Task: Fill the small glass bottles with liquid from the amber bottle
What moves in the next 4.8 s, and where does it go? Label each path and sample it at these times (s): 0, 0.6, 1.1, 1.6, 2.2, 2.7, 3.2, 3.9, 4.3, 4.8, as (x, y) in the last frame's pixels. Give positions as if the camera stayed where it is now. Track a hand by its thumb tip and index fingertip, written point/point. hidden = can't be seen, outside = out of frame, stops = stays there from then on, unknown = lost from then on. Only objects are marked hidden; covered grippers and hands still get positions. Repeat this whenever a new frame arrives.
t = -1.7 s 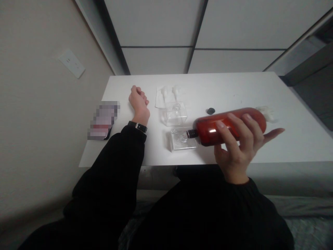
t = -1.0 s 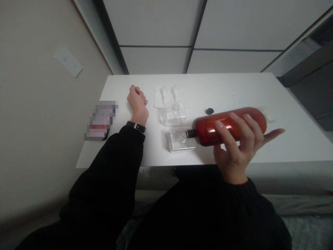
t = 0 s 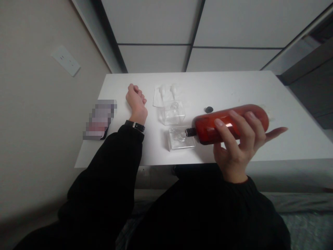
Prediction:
large amber bottle: (229, 125) (230, 125) (230, 124) (231, 124) (225, 125) (221, 119) (230, 116) (241, 117) (232, 117) (226, 118)
small square glass bottle: (173, 112) (173, 112) (173, 112) (173, 112) (173, 112) (173, 112) (186, 114) (200, 133) (194, 129) (196, 128)
left hand: (134, 84)/(136, 91) (134, 84)/(135, 90) (134, 83)/(136, 91) (134, 83)/(135, 91) (133, 82)/(135, 91) (171, 88)/(170, 86) (188, 112)/(190, 103) (198, 148)/(203, 119) (191, 138)/(196, 114) (143, 73)/(144, 87)
right hand: (221, 134)/(210, 123) (222, 132)/(210, 122) (219, 133)/(207, 123) (219, 134)/(208, 124) (215, 135)/(218, 116) (205, 128)/(232, 109) (214, 124)/(237, 108) (226, 123)/(251, 109) (219, 125)/(244, 108) (219, 126)/(239, 108)

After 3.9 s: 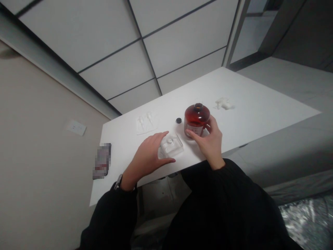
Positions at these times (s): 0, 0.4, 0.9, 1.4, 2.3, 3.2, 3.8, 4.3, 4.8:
large amber bottle: (196, 121) (191, 123) (185, 126) (188, 126) (188, 124) (188, 122) stops
left hand: (175, 158)/(170, 134) (169, 151)/(164, 131) (118, 121)/(124, 127) unknown
right hand: (187, 130)/(201, 112) (184, 133)/(196, 113) (185, 134)/(188, 116) (190, 134)/(179, 119) (190, 133)/(175, 123) (188, 131)/(175, 123) (190, 129)/(172, 122) stops

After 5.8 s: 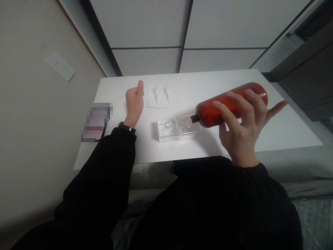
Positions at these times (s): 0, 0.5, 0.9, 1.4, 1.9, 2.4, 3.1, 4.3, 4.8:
large amber bottle: (230, 106) (229, 104) (228, 100) (224, 97) (216, 95) (216, 94) (237, 125) (191, 144) (186, 142)
small square glass bottle: (168, 129) (168, 129) (168, 129) (168, 129) (168, 129) (168, 129) (168, 129) (155, 136) (165, 136)
right hand: (223, 114)/(211, 103) (223, 114)/(207, 102) (223, 111)/(205, 102) (219, 105)/(195, 105) (215, 107)/(186, 114) (212, 109)/(184, 113) (217, 136)/(242, 115) (179, 157)/(192, 132) (175, 157)/(189, 133)

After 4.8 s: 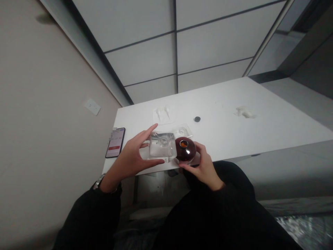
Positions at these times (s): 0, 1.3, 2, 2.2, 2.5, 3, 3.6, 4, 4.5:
left hand: (164, 162)/(160, 125) (163, 155)/(165, 121) (164, 153)/(167, 123) (164, 154)/(167, 122) (164, 153)/(169, 122) (164, 153)/(168, 123) (163, 153)/(168, 123) stops

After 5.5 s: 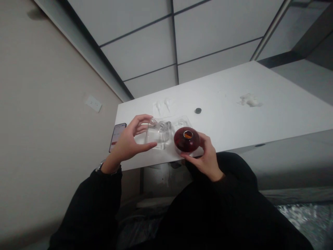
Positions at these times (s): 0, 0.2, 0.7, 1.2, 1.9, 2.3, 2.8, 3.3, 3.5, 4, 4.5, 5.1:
large amber bottle: (187, 142) (196, 138) (209, 131) (206, 133) (191, 139) (210, 120) (205, 111) (205, 107) (204, 105) (203, 103) (202, 103) (199, 102)
small square glass bottle: (158, 133) (154, 132) (161, 132) (165, 132) (156, 131) (164, 133) stops
left hand: (158, 145)/(152, 120) (154, 139)/(145, 124) (164, 139)/(155, 126) (167, 140)/(158, 126) (156, 140)/(149, 120) (165, 140)/(157, 127) (143, 112)/(143, 112) (143, 112)/(144, 112) (143, 113)/(145, 112) stops
right hand: (180, 154)/(192, 133) (186, 150)/(201, 131) (198, 141)/(218, 125) (196, 142)/(213, 125) (186, 153)/(200, 132) (203, 132)/(216, 109) (204, 118)/(196, 104) (205, 114)/(191, 104) (206, 112)/(190, 103) (208, 110)/(188, 103) (208, 109)/(187, 103) (207, 109)/(181, 105)

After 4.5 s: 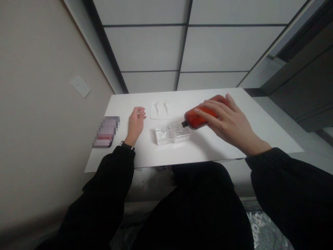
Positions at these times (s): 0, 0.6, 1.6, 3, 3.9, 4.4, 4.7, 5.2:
large amber bottle: (207, 112) (205, 111) (200, 108) (201, 109) (204, 139) (185, 147) (179, 147) (180, 148)
small square glass bottle: (163, 135) (163, 135) (163, 135) (163, 135) (169, 130) (159, 131) (153, 133) (159, 137)
left hand: (142, 109)/(144, 111) (142, 109)/(144, 111) (143, 110)/(145, 112) (144, 110)/(146, 112) (174, 140)/(175, 114) (162, 141)/(155, 125) (154, 144)/(148, 119) (160, 150)/(161, 116)
right hand: (209, 119)/(193, 110) (210, 119)/(189, 110) (205, 114)/(182, 117) (203, 114)/(185, 113) (194, 145)/(210, 132) (177, 158)/(190, 139) (173, 159)/(187, 138) (173, 160)/(185, 139)

